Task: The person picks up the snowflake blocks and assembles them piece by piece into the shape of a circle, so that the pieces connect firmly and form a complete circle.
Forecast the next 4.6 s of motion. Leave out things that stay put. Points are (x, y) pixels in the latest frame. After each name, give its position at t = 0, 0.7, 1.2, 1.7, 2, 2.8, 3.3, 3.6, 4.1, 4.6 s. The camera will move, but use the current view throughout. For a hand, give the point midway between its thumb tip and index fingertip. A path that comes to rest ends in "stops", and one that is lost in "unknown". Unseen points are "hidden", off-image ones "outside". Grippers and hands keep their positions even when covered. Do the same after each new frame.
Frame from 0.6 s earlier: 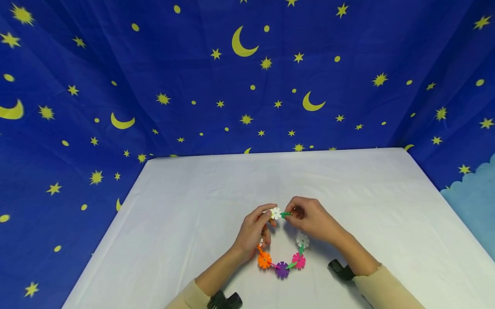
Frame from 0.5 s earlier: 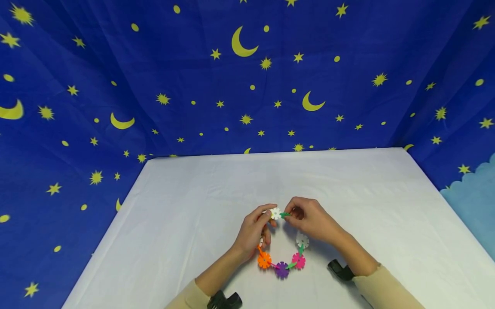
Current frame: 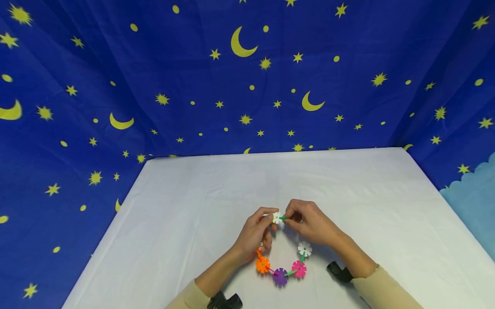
ring of colorful snowflake blocks: (281, 249) (276, 239) (274, 233) (274, 232) (274, 232) (276, 236) (275, 238) (278, 234) (279, 223) (277, 220)
left hand: (274, 213) (264, 204) (261, 201) (264, 203) (265, 204) (268, 207) (271, 210) (270, 207) (261, 202) (257, 201)
right hand: (283, 222) (288, 218) (296, 231) (291, 221) (290, 219) (289, 223) (288, 226) (288, 220) (294, 212) (294, 214)

